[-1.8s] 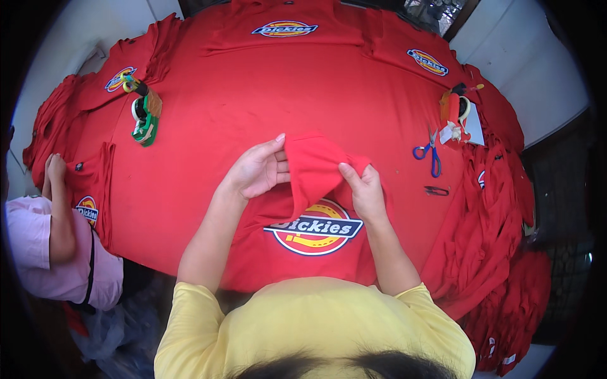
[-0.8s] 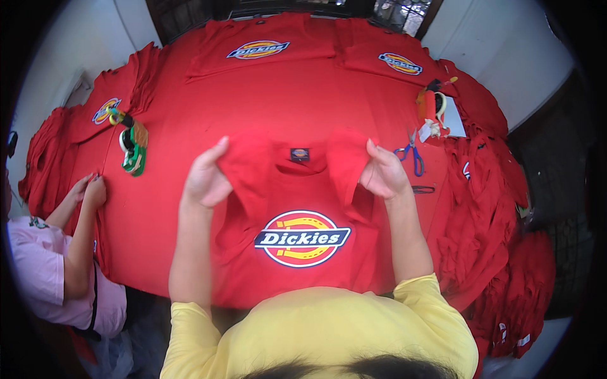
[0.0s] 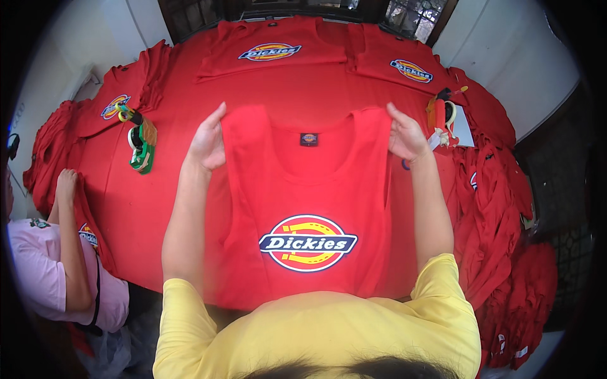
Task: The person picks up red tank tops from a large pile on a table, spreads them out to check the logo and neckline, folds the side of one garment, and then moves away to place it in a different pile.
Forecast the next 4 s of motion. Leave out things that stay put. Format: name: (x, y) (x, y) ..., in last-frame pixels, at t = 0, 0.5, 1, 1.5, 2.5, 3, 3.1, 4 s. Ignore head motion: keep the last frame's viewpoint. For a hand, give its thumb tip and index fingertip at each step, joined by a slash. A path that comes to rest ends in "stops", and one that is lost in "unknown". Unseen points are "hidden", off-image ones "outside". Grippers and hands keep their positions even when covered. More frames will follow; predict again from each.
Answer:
red Dickies tank top: (306, 223) (305, 227) (300, 233) (303, 239) (304, 243) (301, 242) (301, 241) (306, 221)
left hand: (226, 105)/(257, 110) (318, 233)/(327, 199) (323, 250)/(328, 203) (300, 178)/(305, 175) (294, 172)/(293, 185) (288, 171)/(286, 184) (286, 170)/(284, 185) (218, 108)/(238, 108)
right hand: (393, 105)/(367, 113) (333, 226)/(309, 194) (338, 243)/(307, 205) (328, 207)/(316, 184) (336, 198)/(331, 204) (317, 215)/(317, 211) (321, 214)/(319, 213) (396, 99)/(367, 108)

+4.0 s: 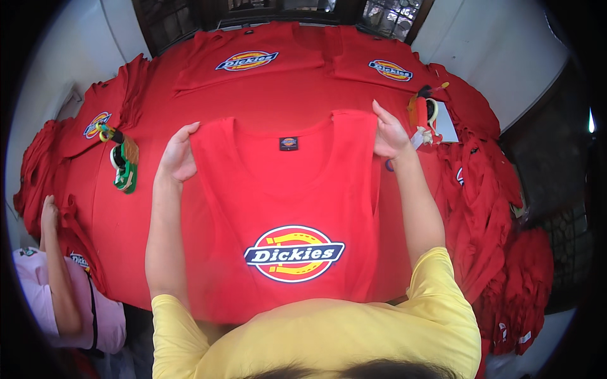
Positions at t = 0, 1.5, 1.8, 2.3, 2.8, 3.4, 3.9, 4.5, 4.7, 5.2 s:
red Dickies tank top: (291, 232) (284, 242) (291, 233) (290, 239) (287, 252) (286, 256) (284, 257) (269, 173) (270, 177) (273, 190)
left hand: (195, 123)/(215, 123) (281, 240)/(284, 200) (181, 127)/(218, 128) (210, 223)/(209, 230) (230, 276)/(226, 258) (261, 289)/(261, 276) (183, 262)/(174, 256) (194, 219)/(179, 186) (191, 254)/(181, 236) (175, 242)/(175, 237)
right hand: (376, 102)/(346, 112) (355, 220)/(315, 193) (384, 117)/(346, 123) (381, 194)/(376, 197) (346, 253)/(348, 250) (343, 261)/(336, 250) (377, 246)/(380, 241) (363, 199)/(363, 184) (361, 253)/(368, 239) (395, 249)/(393, 242)

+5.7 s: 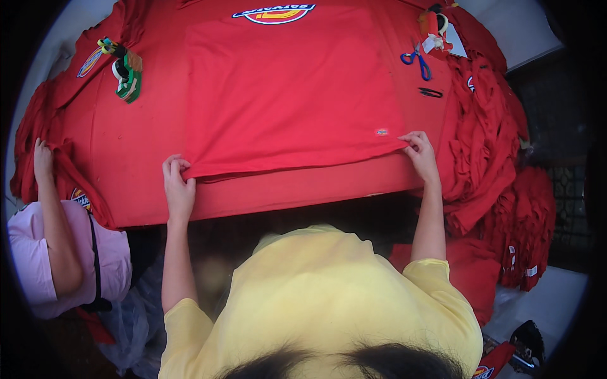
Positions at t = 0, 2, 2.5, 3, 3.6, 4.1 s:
red Dickies tank top: (289, 85) (288, 81) (286, 79) (287, 103) (291, 107) (290, 109)
left hand: (190, 178)/(187, 167) (191, 139)/(185, 153) (185, 143)/(188, 144) (184, 195)/(187, 189) (279, 203)/(278, 174) (276, 205)/(284, 188)
right hand: (406, 149)/(404, 137) (368, 181)/(377, 186) (397, 109)/(400, 103) (413, 164)/(413, 161) (360, 179)/(377, 153) (397, 167)/(406, 151)

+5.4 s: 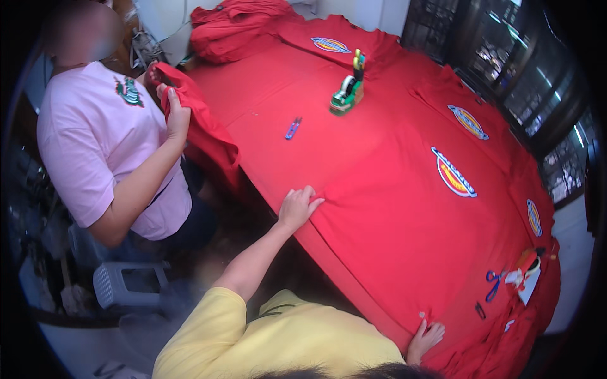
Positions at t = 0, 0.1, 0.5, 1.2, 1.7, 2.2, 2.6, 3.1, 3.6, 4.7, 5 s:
red Dickies tank top: (403, 218) (404, 216) (404, 218) (402, 218) (396, 235) (405, 237) (402, 229) stops
left hand: (321, 200)/(310, 195) (322, 199)/(312, 193) (325, 198)/(315, 194) (324, 197)/(316, 193) (312, 192)/(302, 190) (308, 198)/(301, 190) (311, 164)/(310, 152) (315, 157)/(314, 141) (315, 160)/(315, 143) unknown
right hand: (425, 322)/(429, 328) (426, 321)/(430, 327) (425, 305)/(434, 302) (426, 300)/(431, 300) (426, 326)/(429, 329) (422, 337)/(428, 337) (451, 337)/(461, 336) stops

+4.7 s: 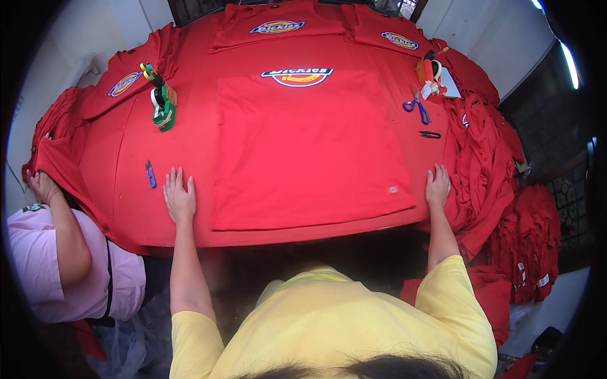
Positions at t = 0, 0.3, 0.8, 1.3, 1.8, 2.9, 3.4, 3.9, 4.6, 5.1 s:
red Dickies tank top: (305, 147) (305, 147) (305, 147) (305, 147) (305, 147) (243, 327) (212, 353) outside outside outside

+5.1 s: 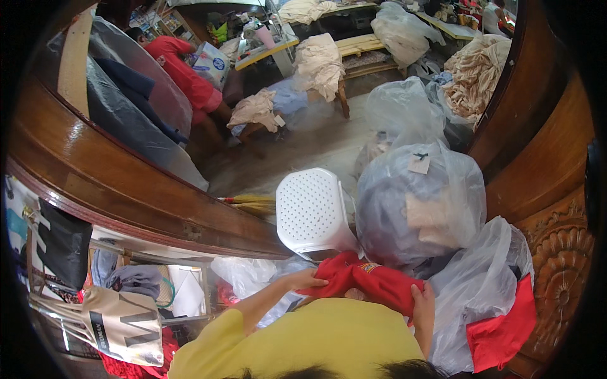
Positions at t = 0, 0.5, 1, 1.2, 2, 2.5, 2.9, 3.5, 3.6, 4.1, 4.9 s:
red Dickies tank top: (365, 280) (384, 277) (370, 275) (359, 276) (368, 268) (373, 258) (366, 264) (298, 239) (294, 237) (272, 211) (398, 211)
white plastic stool: (313, 212) (313, 212) (313, 212) (313, 212) (313, 212) (313, 212) (313, 212) (313, 212) (314, 208) (312, 203) (297, 207)
left hand: (329, 283)/(332, 282) (344, 285)/(348, 277) (323, 279)/(327, 279) (319, 298)/(312, 297) (325, 269)/(330, 265) (315, 266)/(323, 257) (346, 252)/(357, 263) (295, 255)/(301, 240) (280, 259)/(287, 245) (269, 230)/(273, 216) (350, 169)/(358, 166)
right hand: (414, 288)/(415, 286) (431, 275)/(430, 274) (427, 265)/(426, 263) (410, 272)/(413, 268) (421, 261)/(420, 258) (429, 255)/(430, 242) (387, 261)/(390, 241) (318, 236)/(321, 225) (328, 222)/(332, 214) (315, 218)/(319, 223) (487, 276)/(482, 265)

